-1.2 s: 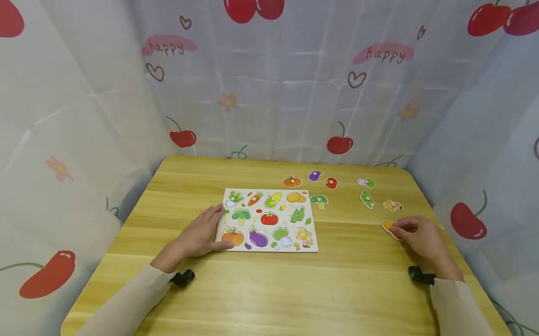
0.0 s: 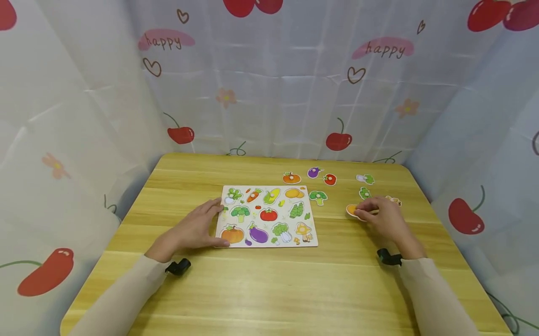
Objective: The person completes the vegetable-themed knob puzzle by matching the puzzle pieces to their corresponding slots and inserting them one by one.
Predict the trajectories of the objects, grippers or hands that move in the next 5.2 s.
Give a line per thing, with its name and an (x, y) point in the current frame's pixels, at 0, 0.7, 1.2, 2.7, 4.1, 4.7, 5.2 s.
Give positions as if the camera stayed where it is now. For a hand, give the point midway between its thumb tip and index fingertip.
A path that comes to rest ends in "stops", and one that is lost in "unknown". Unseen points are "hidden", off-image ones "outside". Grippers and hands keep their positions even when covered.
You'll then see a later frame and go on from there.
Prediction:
orange potato puzzle piece: (355, 211) (329, 198) (315, 196) (294, 193) stops
right hand: (358, 213) (332, 199) (317, 195) (296, 193) (296, 194) (296, 194) (302, 192)

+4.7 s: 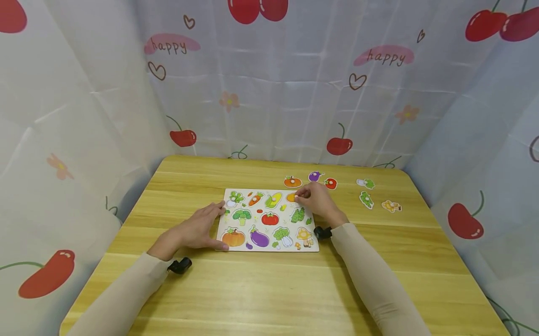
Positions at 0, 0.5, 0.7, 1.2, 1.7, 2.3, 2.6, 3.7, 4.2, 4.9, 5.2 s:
green broccoli puzzle piece: (319, 200) (319, 200) (319, 200) (319, 200) (319, 200) (319, 202) (319, 201) (288, 201) (269, 207) (251, 212) (245, 216)
right hand: (297, 198) (303, 196) (307, 194) (315, 194) (319, 200) (322, 202) (322, 201) (290, 204) (271, 208) (255, 214) (249, 217)

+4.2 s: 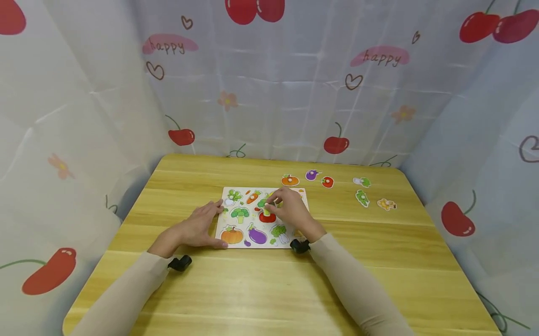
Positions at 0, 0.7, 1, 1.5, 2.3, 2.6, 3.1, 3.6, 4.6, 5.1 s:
green broccoli puzzle piece: (266, 205) (249, 211) (243, 214) stops
right hand: (269, 207) (252, 212) (246, 215) (242, 214) (240, 214) (240, 214) (241, 214) (253, 205) (297, 189) (315, 183)

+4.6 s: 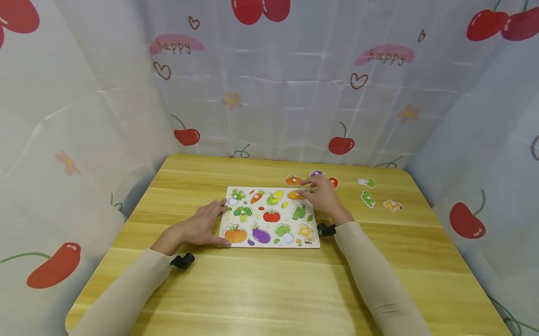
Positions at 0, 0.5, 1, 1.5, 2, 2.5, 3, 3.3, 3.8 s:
red tomato puzzle piece: (334, 182) (334, 182) (334, 182) (331, 187) (330, 190) (325, 190) (315, 194) (307, 195) (293, 206)
right hand: (301, 189) (319, 184) (329, 183) (331, 186) (331, 188) (327, 188) (314, 192) (308, 194) (293, 207)

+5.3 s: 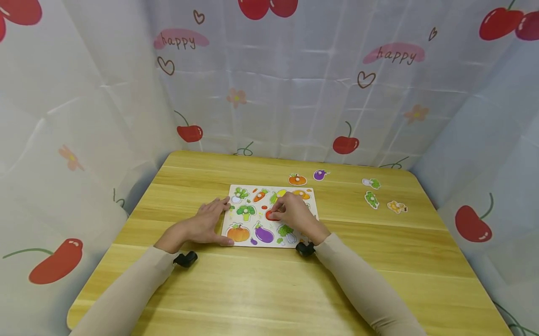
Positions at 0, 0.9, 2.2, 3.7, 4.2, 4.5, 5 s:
green pea pod puzzle piece: (371, 200) (371, 200) (371, 200) (365, 199) (357, 201) stops
right hand: (273, 216) (276, 216) (313, 199) (365, 199) (362, 199) stops

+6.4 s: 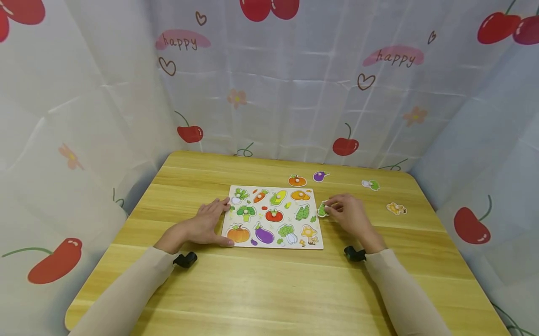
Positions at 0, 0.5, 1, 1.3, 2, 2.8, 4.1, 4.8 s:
green pea pod puzzle piece: (324, 209) (310, 212) (303, 213) stops
right hand: (327, 207) (314, 210) (306, 211) (305, 212) (304, 212) (304, 211) (303, 184) (296, 182)

